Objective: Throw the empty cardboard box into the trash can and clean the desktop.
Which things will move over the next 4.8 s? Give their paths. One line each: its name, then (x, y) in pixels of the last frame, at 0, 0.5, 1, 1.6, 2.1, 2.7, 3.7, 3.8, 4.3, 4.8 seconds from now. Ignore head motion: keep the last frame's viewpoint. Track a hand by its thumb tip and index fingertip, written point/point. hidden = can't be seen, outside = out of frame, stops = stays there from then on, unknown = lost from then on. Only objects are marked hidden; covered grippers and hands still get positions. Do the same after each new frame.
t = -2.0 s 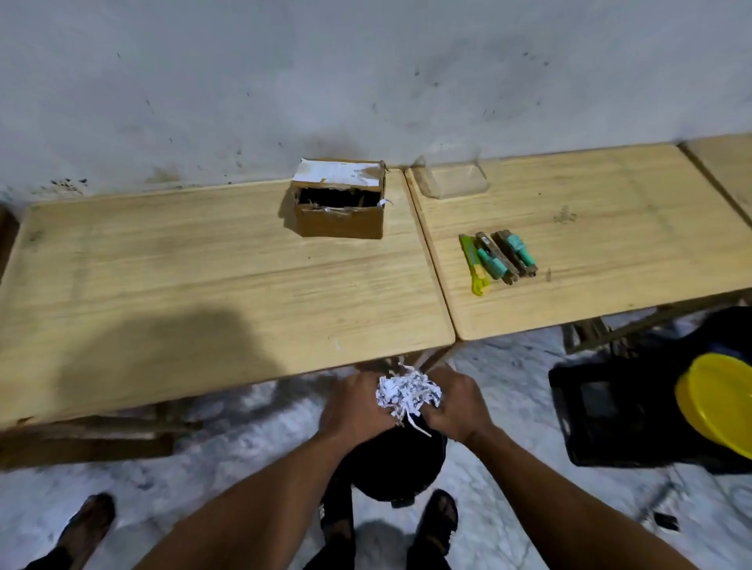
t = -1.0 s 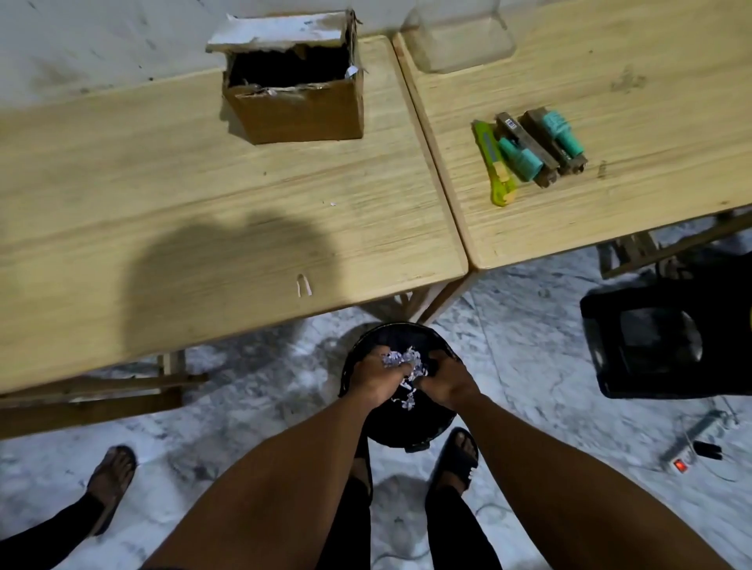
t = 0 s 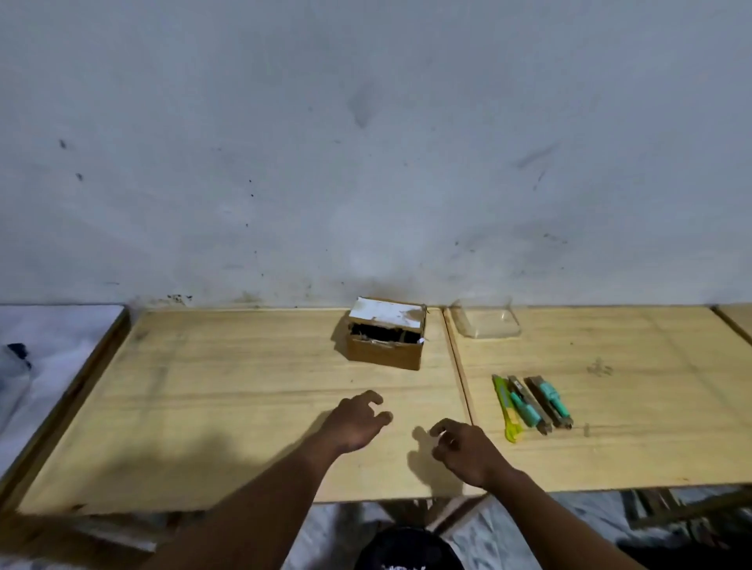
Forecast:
left hand: (392, 413)/(383, 407) (353, 402)/(340, 376) (345, 397)/(340, 373) (345, 402)/(338, 378) (378, 438)/(370, 408) (385, 451)/(376, 418) (340, 312)/(322, 307) (342, 299)/(327, 301) (360, 306)/(357, 314) (364, 304)/(360, 308)
right hand: (435, 454)/(431, 440) (395, 412)/(406, 387) (352, 481)/(359, 440) (378, 477)/(371, 471) outside outside/(431, 547) (418, 329)/(429, 328) (418, 311)/(433, 316) (403, 314)/(412, 321) (406, 306)/(417, 318)

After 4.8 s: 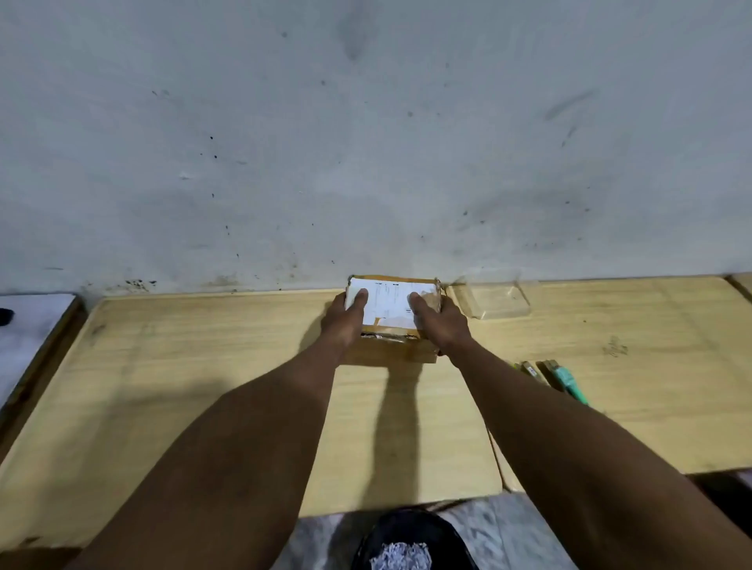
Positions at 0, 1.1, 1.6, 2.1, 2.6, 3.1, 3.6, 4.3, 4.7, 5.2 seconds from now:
cardboard box with white flap: (391, 317) outside outside hidden hidden hidden outside stops
small white paper strip: hidden (342, 312) (342, 312) (342, 312) (342, 312) (344, 311) (352, 327) hidden hidden hidden
left hand: (361, 290)/(356, 294) outside outside/(394, 568) (452, 536)/(443, 557) (358, 366)/(336, 346) (355, 379)/(334, 350) (353, 374)/(332, 347) (406, 497)/(397, 453) (417, 539)/(408, 491) (409, 491)/(409, 456)
right hand: (412, 293)/(423, 303) outside outside (459, 484)/(474, 510) (404, 358)/(402, 336) (352, 322)/(342, 304) (358, 333)/(348, 327) (431, 505)/(429, 501) outside (504, 521)/(498, 504)

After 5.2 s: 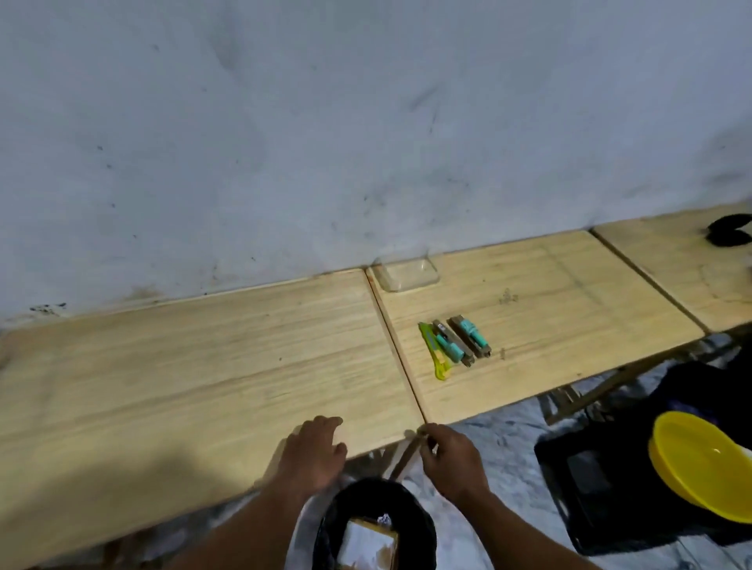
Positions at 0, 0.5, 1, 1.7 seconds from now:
pair of teal and brown tools: (462, 338) (462, 338) (446, 322) (437, 257)
left hand: (342, 438)/(341, 411) (355, 352)/(343, 336) (360, 345)/(344, 329) (374, 258)/(363, 256)
right hand: (423, 443)/(418, 432) (439, 322)/(459, 305) (444, 323)/(449, 318) (431, 261)/(431, 253)

